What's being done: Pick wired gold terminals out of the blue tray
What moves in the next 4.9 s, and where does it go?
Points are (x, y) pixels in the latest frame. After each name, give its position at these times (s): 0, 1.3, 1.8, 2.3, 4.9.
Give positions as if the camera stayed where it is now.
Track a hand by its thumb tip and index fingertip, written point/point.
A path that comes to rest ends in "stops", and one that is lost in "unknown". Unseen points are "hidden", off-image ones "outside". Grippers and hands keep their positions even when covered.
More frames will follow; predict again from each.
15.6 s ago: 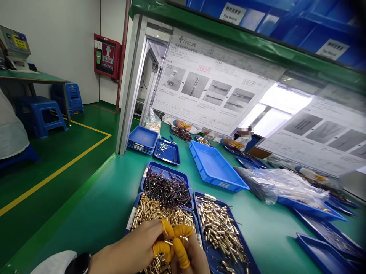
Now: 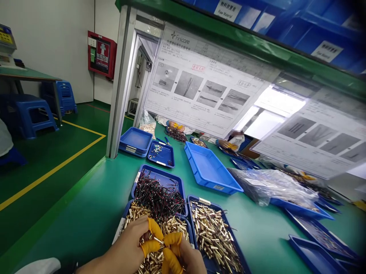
left hand: (154, 241)/(154, 246) (160, 242)/(154, 253) (165, 257)/(159, 257) (154, 253)/(154, 261) (153, 235)/(155, 233)

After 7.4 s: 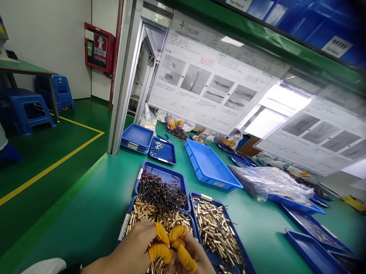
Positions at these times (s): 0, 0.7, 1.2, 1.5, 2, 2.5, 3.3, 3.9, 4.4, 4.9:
gold terminal sleeve: hidden hidden hidden hidden hidden hidden hidden hidden (162, 237) (164, 246)
left hand: (159, 244)/(163, 252) (148, 228)/(160, 227) (164, 236)/(166, 236) (157, 237)/(161, 242) (152, 249)/(161, 254) (157, 230)/(162, 232) (146, 236)/(162, 238) (161, 244)/(162, 251) (160, 237)/(161, 239) (156, 241)/(159, 248)

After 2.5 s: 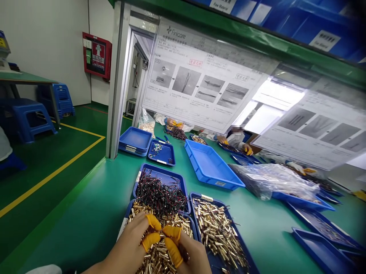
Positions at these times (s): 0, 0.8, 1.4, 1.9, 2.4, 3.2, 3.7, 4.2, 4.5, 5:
gold terminal sleeve: hidden hidden hidden (160, 240) (162, 249) hidden hidden hidden hidden hidden
short red and black wire piece: hidden hidden hidden hidden hidden hidden hidden hidden (175, 234) (164, 241)
left hand: (154, 233)/(159, 235) (144, 240)/(159, 241) (159, 248)/(159, 254) (158, 241)/(159, 243) (154, 244)/(157, 252) (146, 257)/(157, 257) (157, 239)/(163, 236) (158, 242)/(161, 245) (158, 234)/(161, 230) (157, 229)/(156, 225)
right hand: (165, 238)/(161, 240) (165, 243)/(160, 253) (161, 243)/(163, 241) (169, 241)/(169, 241) (161, 259)/(167, 258) (181, 205)/(177, 201) (168, 239)/(166, 236) (164, 242)/(160, 250) (169, 240)/(168, 236) (163, 242)/(164, 254)

